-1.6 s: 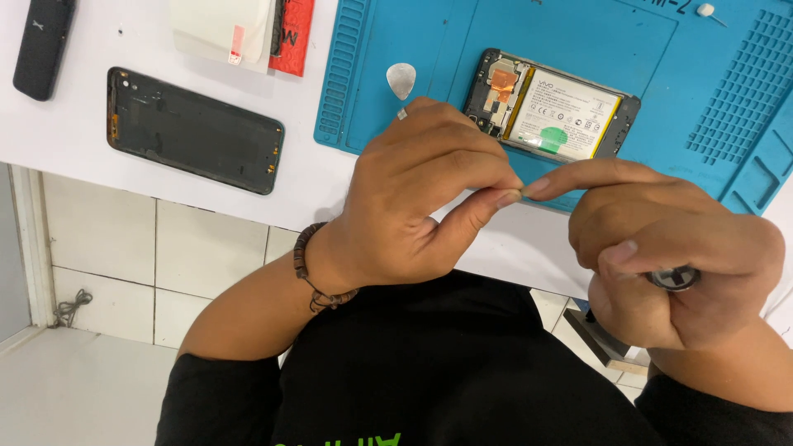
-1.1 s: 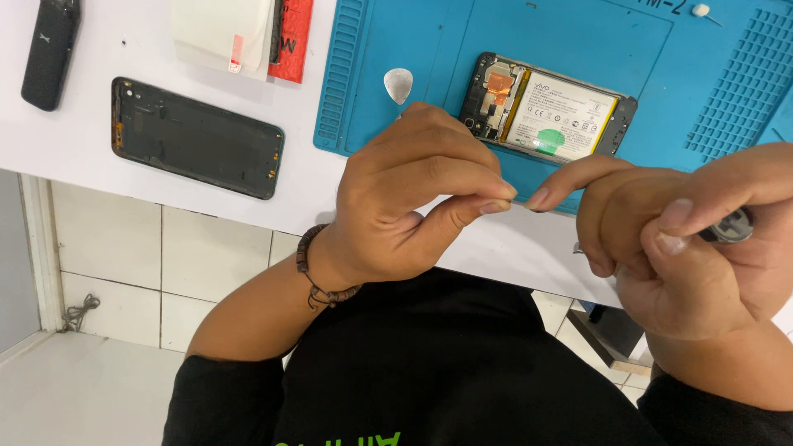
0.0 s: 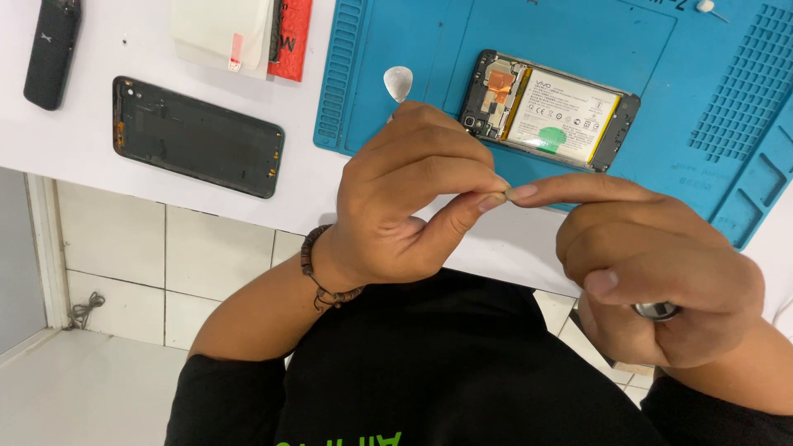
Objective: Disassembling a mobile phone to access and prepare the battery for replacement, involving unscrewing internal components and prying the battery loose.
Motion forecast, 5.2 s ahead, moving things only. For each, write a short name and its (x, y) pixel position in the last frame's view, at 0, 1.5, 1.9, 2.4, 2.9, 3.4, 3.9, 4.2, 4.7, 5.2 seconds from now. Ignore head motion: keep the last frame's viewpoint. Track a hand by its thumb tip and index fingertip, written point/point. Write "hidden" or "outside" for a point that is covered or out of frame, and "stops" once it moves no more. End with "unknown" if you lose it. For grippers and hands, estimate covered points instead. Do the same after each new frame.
silver precision screwdriver: (657, 307) (698, 269) (712, 256) (669, 294) (615, 277) (603, 320) (674, 275) outside (760, 67) (755, 48)
thin metal bracket strip: (508, 193) (505, 199) (506, 199) (501, 195) (510, 221) hidden hidden hidden hidden hidden
left hand: (493, 189)/(500, 187) (493, 194)/(499, 194) (490, 194)/(499, 192) (488, 187)/(497, 186) (503, 216)/(507, 220) (492, 306)/(491, 311) (468, 208)/(465, 211) (436, 10)/(427, 28) outside/(400, 30) (392, 41)/(391, 68)
right hand: (590, 273)/(591, 289) (636, 257)/(634, 265) (639, 254)/(622, 297) (609, 262)/(610, 281) (582, 261)/(575, 275) (581, 317)/(575, 313) (658, 263)/(651, 252) outside (784, 36)/(791, 12) (692, 48)/outside

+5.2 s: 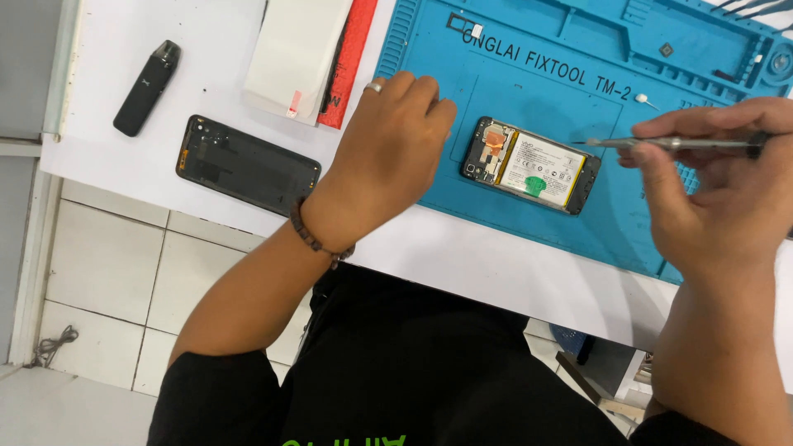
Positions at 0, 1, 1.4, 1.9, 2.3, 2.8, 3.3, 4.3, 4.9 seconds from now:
silver precision screwdriver: (675, 144) (550, 171) (552, 171) (506, 180) (513, 181) (522, 181) (531, 182) (542, 180) (671, 119)
left hand: (432, 120)/(430, 138) (458, 174)/(453, 173) (458, 172)/(455, 172) (461, 176)/(464, 167) (479, 175)/(500, 140) (478, 179)/(497, 141) (478, 178)/(494, 140) (482, 182)/(496, 152) (426, 91)/(431, 102)
right hand: (638, 140)/(710, 123) (524, 169)/(559, 148) (523, 168)/(562, 147) (508, 180)/(537, 194) (516, 177)/(529, 188) (532, 183)/(536, 182) (503, 189)/(550, 177) (531, 180)/(562, 164) (664, 124)/(697, 132)

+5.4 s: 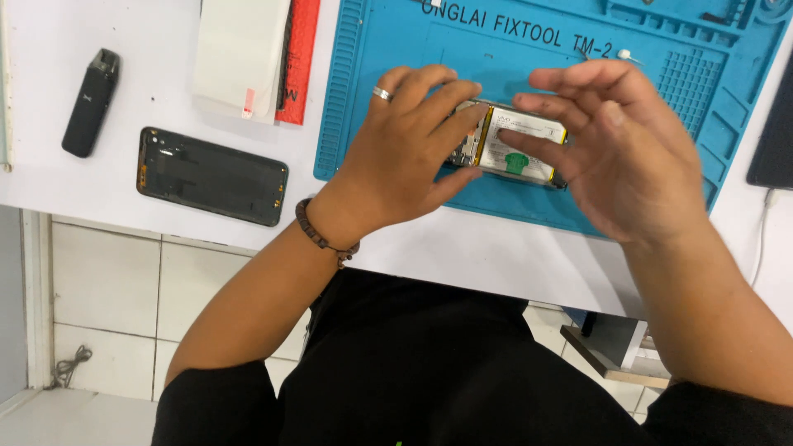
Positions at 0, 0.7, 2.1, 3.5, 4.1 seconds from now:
opened phone body: (508, 145) (508, 145) (508, 145) (490, 133) (496, 167)
white phone battery with green tab: (523, 147) (523, 147) (523, 147) (505, 154) (502, 187)
left hand: (478, 169)/(479, 114) (474, 167)/(477, 122) (435, 104)/(462, 81) (496, 162)/(483, 109) (500, 182)/(500, 132)
right hand: (602, 113)/(577, 84) (599, 79)/(552, 74) (529, 163)/(557, 95) (512, 158)/(548, 110) (520, 139)/(521, 136)

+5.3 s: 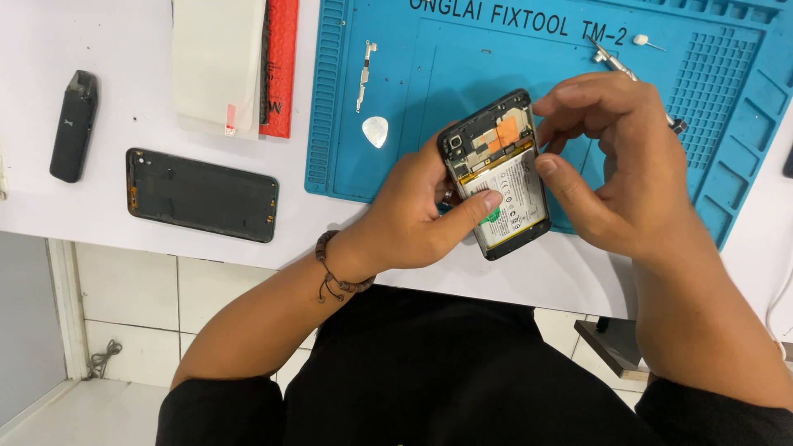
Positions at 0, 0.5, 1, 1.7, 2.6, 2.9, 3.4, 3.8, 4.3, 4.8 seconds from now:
opened phone body: (496, 173) (490, 143) (494, 202) (481, 173) (482, 168) (482, 181) (485, 192) (490, 195) (490, 197) (495, 179)
white phone battery with green tab: (504, 196) (507, 159) (509, 201) (501, 174) (496, 181) (495, 196) (497, 206) (500, 209) (499, 212) (507, 188)
left hand: (496, 196)/(500, 139) (435, 172)/(459, 117) (459, 154)/(522, 188) (506, 239)/(489, 115) (502, 238)/(497, 107) (493, 239)/(500, 126) (490, 238)/(505, 148) (489, 234)/(510, 145) (493, 234)/(511, 147) (511, 254)/(508, 121)
right hand: (545, 156)/(567, 100) (557, 141)/(583, 82) (553, 165)/(563, 115) (519, 205)/(571, 164) (518, 203)/(573, 165) (517, 212)/(566, 189) (515, 216)/(553, 204) (512, 216)/(551, 211) (514, 209)/(523, 208) (525, 224)/(540, 187)

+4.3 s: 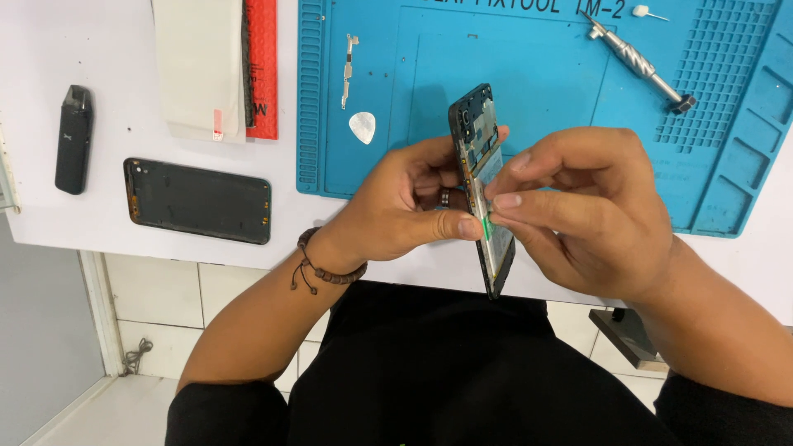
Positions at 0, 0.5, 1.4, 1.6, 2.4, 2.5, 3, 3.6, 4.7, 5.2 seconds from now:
opened phone body: (482, 190) (485, 171) (450, 156) (449, 150) (454, 159) (454, 159) (467, 273) (435, 325) (431, 314) (399, 297)
white phone battery with green tab: (492, 204) (498, 180) (476, 160) (473, 157) (471, 170) (470, 169) (471, 279) (440, 331) (438, 338) (471, 321)
left hand: (483, 229)/(501, 136) (502, 248)/(491, 109) (489, 229)/(452, 98) (487, 222)/(443, 97) (473, 211)/(437, 75) (477, 215)/(441, 74) (470, 324)/(479, 202) (435, 367)/(459, 268) (433, 360)/(453, 259) (397, 303)/(408, 213)
right hand: (503, 202)/(508, 201) (514, 217)/(523, 179) (497, 222)/(497, 180) (496, 213)/(508, 198) (483, 221)/(504, 168) (483, 217)/(494, 167) (462, 337)/(511, 332) (434, 379)/(471, 384) (437, 380)/(457, 387) (494, 320)/(543, 328)

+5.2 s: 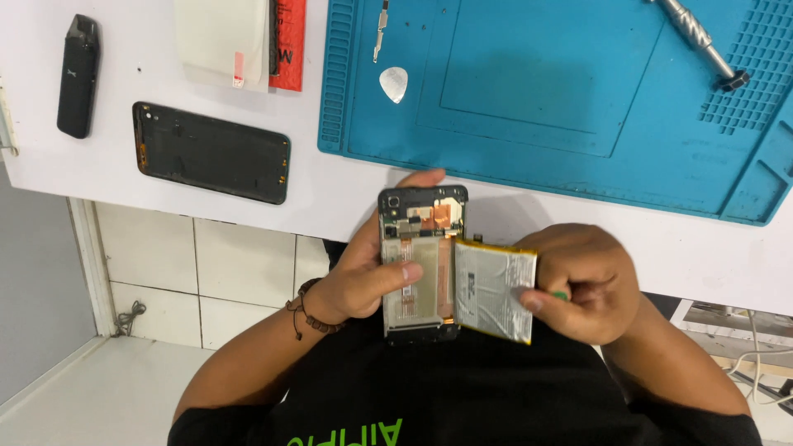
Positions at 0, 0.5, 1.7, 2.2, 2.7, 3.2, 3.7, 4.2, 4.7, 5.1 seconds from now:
opened phone body: (421, 264) (425, 221) (453, 293) (465, 295) (462, 299) (457, 300) (453, 302) (448, 306) (396, 276) (428, 123)
white phone battery with green tab: (496, 291) (515, 214) (486, 300) (501, 321) (507, 315) (516, 310) (520, 307) (568, 294) (682, 282) (607, 124)
left hand: (420, 269)/(434, 178) (433, 236)/(411, 158) (479, 333)/(500, 210) (489, 336)/(500, 241) (472, 307)/(495, 230) (465, 308)/(487, 240) (462, 305)/(483, 236) (454, 305)/(484, 236) (398, 257)/(418, 174) (450, 92)/(473, 6)
right hand: (521, 290)/(570, 302) (516, 232)/(532, 216) (453, 327)/(497, 309) (470, 313)/(500, 326) (492, 291)/(500, 296) (499, 293)/(512, 298) (503, 290)/(514, 290) (536, 279)/(552, 279) (697, 240)/(704, 246) (670, 104)/(700, 97)

